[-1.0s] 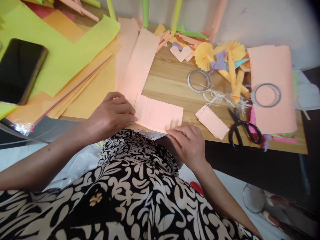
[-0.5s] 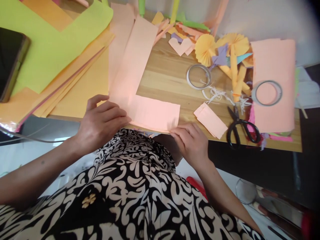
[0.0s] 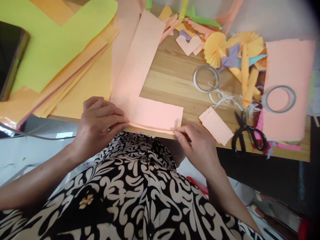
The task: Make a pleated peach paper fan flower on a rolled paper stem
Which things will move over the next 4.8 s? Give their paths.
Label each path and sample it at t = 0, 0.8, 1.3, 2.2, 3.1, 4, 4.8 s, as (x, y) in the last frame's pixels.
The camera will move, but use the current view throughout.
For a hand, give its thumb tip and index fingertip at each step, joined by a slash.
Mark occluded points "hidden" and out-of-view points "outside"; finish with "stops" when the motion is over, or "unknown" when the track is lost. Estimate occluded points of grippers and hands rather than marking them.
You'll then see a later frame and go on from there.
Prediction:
peach paper stem with pleated fan end: (154, 117) (152, 113) (154, 114) (144, 119) (151, 116) (150, 114) (150, 112)
left hand: (127, 120)/(126, 125) (128, 114)/(125, 117) (124, 114)/(128, 120) (125, 120)/(129, 126) (126, 122)/(125, 126) (127, 118)/(125, 123) (126, 117)/(127, 122)
right hand: (176, 131)/(177, 137) (175, 124)/(179, 130) (182, 102)/(180, 98) (147, 103)/(153, 104) (175, 138)/(178, 128) (177, 128)/(180, 134) (153, 132)/(145, 128)

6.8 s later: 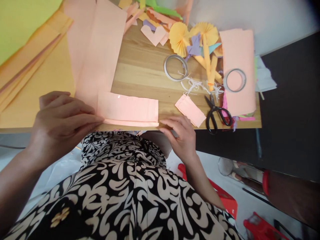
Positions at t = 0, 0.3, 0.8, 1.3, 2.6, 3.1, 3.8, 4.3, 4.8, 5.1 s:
peach paper stem with pleated fan end: (127, 112) (128, 113) (119, 104) (120, 103) (127, 101) (128, 100) (123, 101) (133, 110) (130, 110) (126, 109)
left hand: (99, 119)/(100, 122) (109, 126)/(107, 124) (150, 124)/(145, 126) (152, 126)/(145, 128) (151, 127)/(143, 131) (152, 126)/(144, 130) (155, 125)/(146, 128) (103, 118)/(109, 119) (104, 116)/(106, 120) (98, 119)/(107, 124)
right hand: (160, 127)/(159, 122) (157, 125)/(154, 122) (159, 124)/(158, 127) (159, 124)/(158, 126) (157, 128)/(156, 130) (157, 127)/(157, 130) (160, 132)/(155, 127) (156, 130)/(152, 125) (148, 125)/(143, 124) (143, 122)/(141, 119)

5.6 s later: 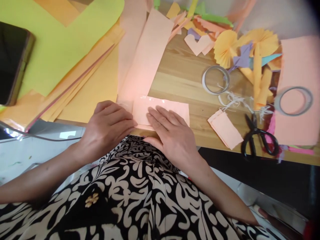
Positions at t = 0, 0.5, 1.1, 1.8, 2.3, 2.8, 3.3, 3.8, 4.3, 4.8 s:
peach paper stem with pleated fan end: (149, 111) (154, 112) (156, 114) (156, 113) (157, 113) (156, 113) (156, 112) (154, 111) (154, 111) (159, 116)
left hand: (134, 125)/(138, 127) (131, 125)/(135, 128) (129, 123)/(133, 127) (132, 116)/(127, 126) (131, 115)/(130, 122) (128, 120)/(132, 123) (131, 117)/(132, 125) (133, 117)/(127, 121) (132, 115)/(127, 121) (130, 117)/(132, 124)
right hand: (143, 137)/(144, 116) (153, 129)/(147, 124) (178, 129)/(176, 131) (177, 124)/(183, 132) (187, 122)/(185, 124) (185, 128)/(181, 127) (183, 122)/(181, 126) (181, 117)/(185, 125) (189, 117)/(186, 113) (189, 131)/(188, 133)

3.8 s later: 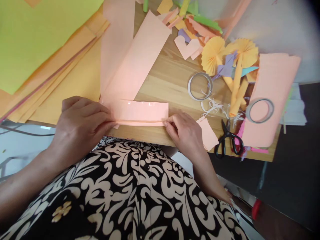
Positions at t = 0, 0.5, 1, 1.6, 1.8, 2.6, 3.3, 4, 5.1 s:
peach paper stem with pleated fan end: (138, 115) (138, 115) (143, 120) (142, 118) stops
left hand: (116, 121)/(110, 124) (116, 119)/(110, 124) (114, 120)/(116, 126) (117, 120)/(115, 123) (118, 120)/(115, 122) (118, 119)/(113, 123) (118, 119)/(111, 125) (116, 118)/(111, 125) (114, 114)/(119, 121)
right hand: (165, 121)/(168, 128) (172, 121)/(170, 117) (171, 134)/(170, 137) (168, 130)/(169, 133) (168, 129)/(171, 133) (168, 127)/(171, 134) (171, 129)/(168, 125) (165, 129)/(161, 127) (167, 128)/(164, 128)

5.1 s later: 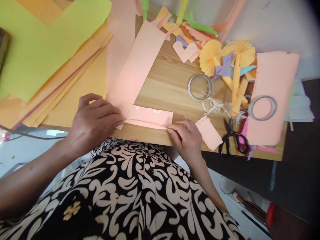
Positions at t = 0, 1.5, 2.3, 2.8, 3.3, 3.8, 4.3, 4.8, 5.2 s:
left hand: (119, 116)/(123, 123) (123, 115)/(124, 117) (123, 116)/(124, 119) (116, 118)/(122, 119) (114, 117)/(120, 121) (119, 114)/(120, 119) (115, 114)/(121, 120) (118, 112)/(123, 118) (118, 112)/(126, 117)
right hand: (170, 128)/(167, 129) (165, 125)/(164, 124) (173, 130)/(171, 130) (163, 130)/(161, 128) (167, 129)/(165, 129) (169, 125)/(167, 126) (166, 130)/(165, 127) (168, 127)/(166, 126) (167, 126)/(166, 126)

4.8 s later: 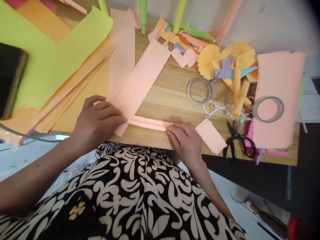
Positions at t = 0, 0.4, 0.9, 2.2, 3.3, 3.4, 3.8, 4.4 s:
peach paper stem with pleated fan end: (147, 124) (149, 124) (149, 122) (148, 120) (149, 112) (149, 101) (138, 126) (146, 156)
left hand: (120, 117)/(125, 123) (120, 117)/(128, 121) (123, 119)/(130, 121) (127, 115)/(135, 117) (141, 97)/(137, 97) (120, 91)/(122, 85) (134, 111)/(145, 111) (158, 141)/(157, 132)
right hand: (169, 131)/(166, 130) (168, 130)/(167, 129) (170, 127)/(169, 129) (170, 125)/(165, 122) (156, 123)/(160, 131) (157, 123)/(156, 127) (140, 149)/(138, 142) (140, 161)/(141, 153)

